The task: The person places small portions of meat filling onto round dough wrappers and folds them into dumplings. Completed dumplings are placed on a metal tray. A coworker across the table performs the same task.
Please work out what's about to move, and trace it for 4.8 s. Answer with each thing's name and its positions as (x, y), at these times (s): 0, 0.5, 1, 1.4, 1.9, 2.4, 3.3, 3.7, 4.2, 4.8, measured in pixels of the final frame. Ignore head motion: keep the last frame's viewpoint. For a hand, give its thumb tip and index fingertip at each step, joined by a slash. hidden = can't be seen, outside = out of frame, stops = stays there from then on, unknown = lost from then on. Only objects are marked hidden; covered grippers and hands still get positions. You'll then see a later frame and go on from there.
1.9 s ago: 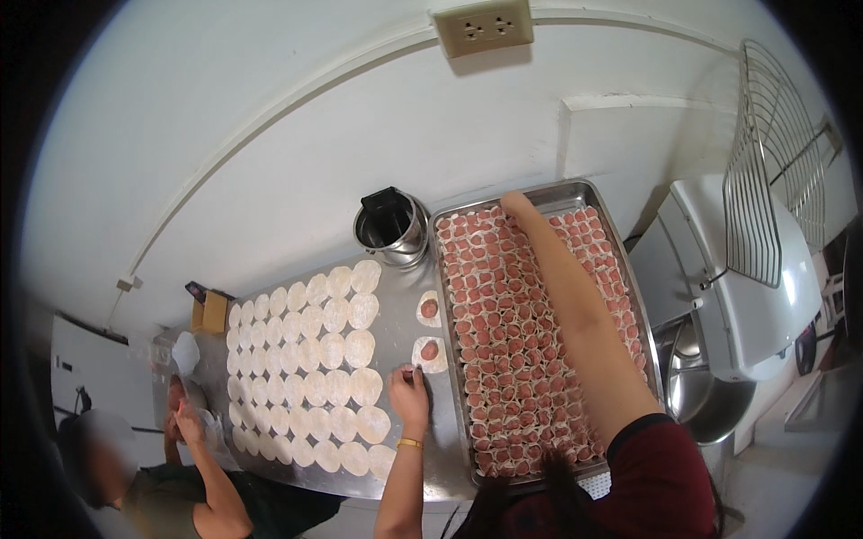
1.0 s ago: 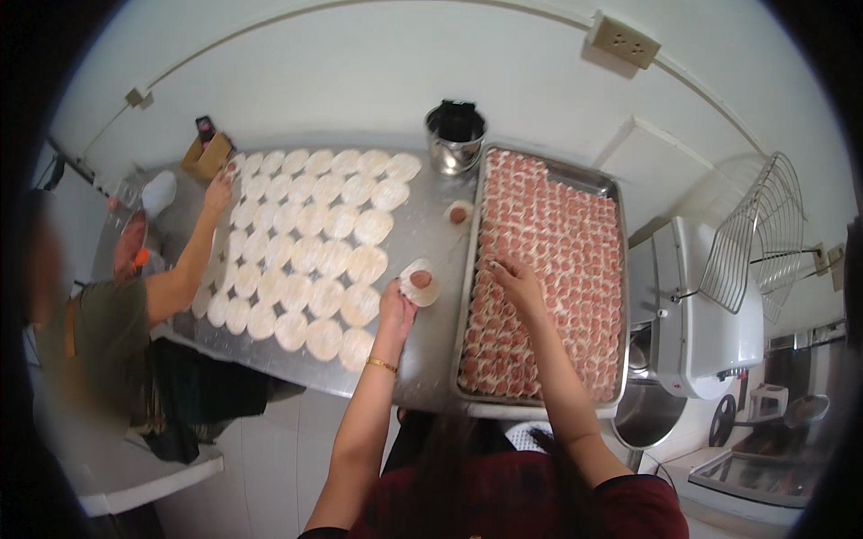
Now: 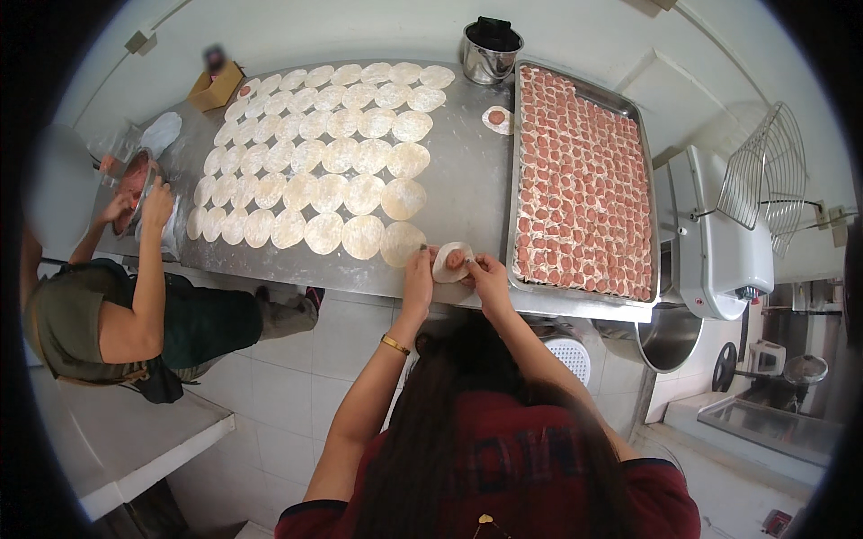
dough wrapper with meat filling: (452, 261) (455, 262) (449, 259) (453, 266) (459, 279) (458, 281) (459, 283) (457, 276) (460, 275) (465, 265)
left hand: (427, 252)/(434, 252) (440, 266)/(446, 252) (436, 258)/(436, 255) (440, 271)/(438, 260) (455, 286)/(445, 273) (461, 289)/(454, 277) (461, 291)/(452, 279) (458, 287)/(451, 273) (458, 284)/(455, 269) (458, 274)/(455, 262)
right hand: (468, 260)/(464, 261) (465, 272)/(464, 257) (461, 267)/(461, 256) (468, 270)/(469, 257) (471, 281)/(463, 270) (472, 279)/(464, 271) (469, 284)/(461, 275) (470, 278)/(460, 269) (472, 274)/(467, 259) (475, 272)/(468, 254)

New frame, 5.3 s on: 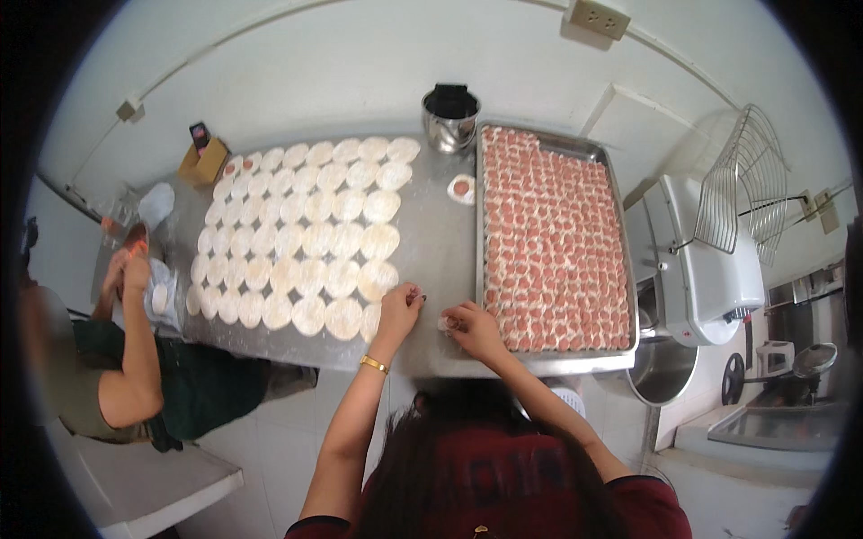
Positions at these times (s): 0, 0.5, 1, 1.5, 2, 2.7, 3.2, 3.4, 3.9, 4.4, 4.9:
dough wrapper with meat filling: (446, 323) (561, 149) (535, 153) (534, 152) (536, 152) (532, 139) stops
dough wrapper with meat filling: (461, 189) (461, 188) (462, 187) (459, 195) (459, 207) (429, 248) (418, 320) (420, 335) (420, 341) (424, 336) (435, 344)
left hand: (420, 297)/(418, 292) (441, 213)/(433, 213) (442, 210)/(436, 211) (440, 221)/(436, 221) (437, 237)/(432, 237) (406, 266)/(404, 257) (401, 329)/(402, 310) (404, 340)/(407, 325) (410, 341)/(412, 334) (415, 343)/(412, 333) (430, 351)/(424, 343)
right hand: (456, 323)/(447, 310) (561, 155)/(561, 146) (539, 156)/(534, 154) (539, 157)/(534, 156) (545, 155)/(535, 152) (464, 229)/(462, 222) (435, 315)/(430, 317) (438, 329)/(431, 326) (433, 339)/(431, 330) (440, 336)/(438, 324) (449, 342)/(440, 329)

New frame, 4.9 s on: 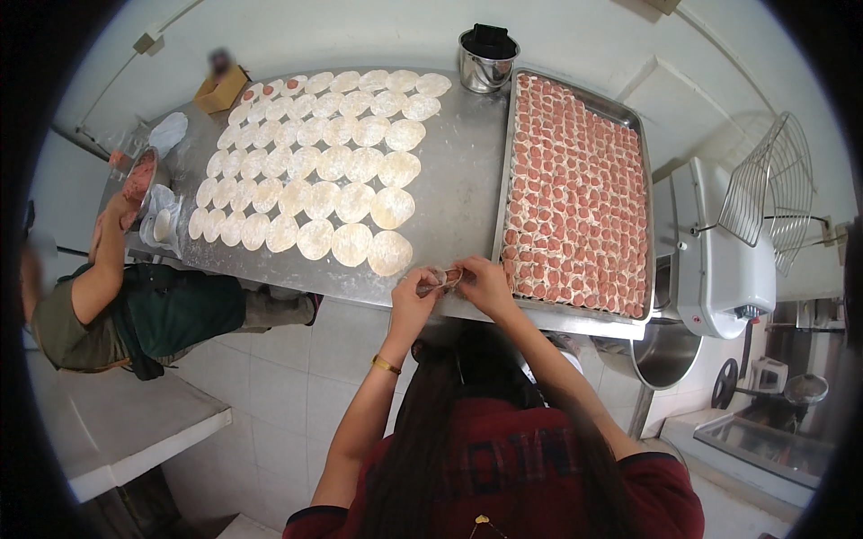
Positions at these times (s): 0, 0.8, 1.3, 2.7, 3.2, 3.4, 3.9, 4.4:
dough wrapper with meat filling: (448, 278) (452, 287) (445, 284) (435, 280) (589, 130) (598, 110) (580, 115) (582, 110)
left hand: (439, 288)/(434, 278) (447, 295)/(440, 283) (447, 293)/(440, 281) (435, 285)/(434, 271) (439, 262)/(437, 258) (437, 266)/(433, 264) (465, 202)/(469, 193) (569, 103)/(570, 99)
right hand: (461, 281)/(453, 267) (461, 284)/(456, 279) (461, 286)/(453, 277) (453, 282)/(446, 273) (587, 137)/(592, 123) (599, 114)/(600, 108) (583, 116)/(584, 111) (585, 110)/(587, 108)

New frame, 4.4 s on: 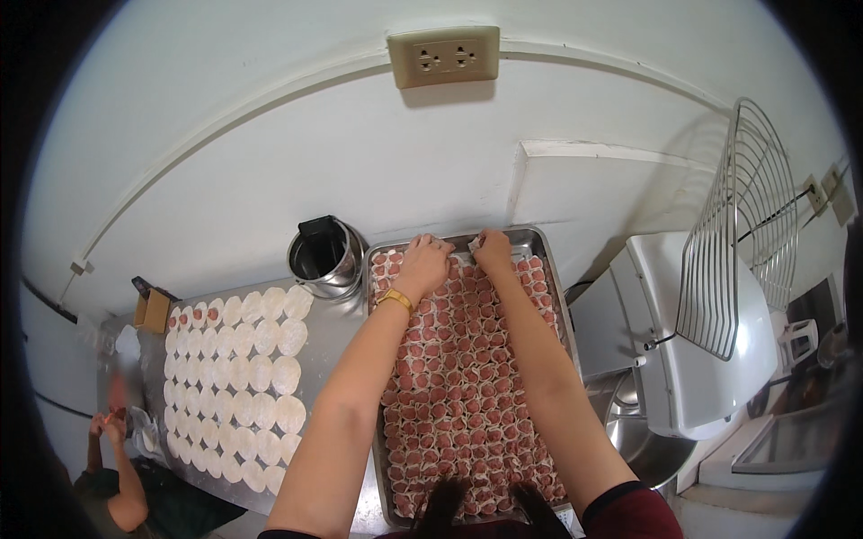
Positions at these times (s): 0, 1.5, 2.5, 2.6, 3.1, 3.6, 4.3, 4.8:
left hand: (445, 259)/(449, 249) (405, 310)/(405, 288) (350, 471)/(342, 461) (356, 471)/(347, 461) (364, 470)/(353, 463) (362, 470)/(353, 463) (358, 465)/(349, 455) (182, 353)/(183, 353)
right hand: (478, 245)/(481, 239) (464, 247)/(465, 245) (468, 249)/(474, 246) (469, 250)/(475, 247) (471, 246)/(468, 240) (472, 244)/(474, 244) (445, 237)/(443, 224) (380, 351)/(375, 344)

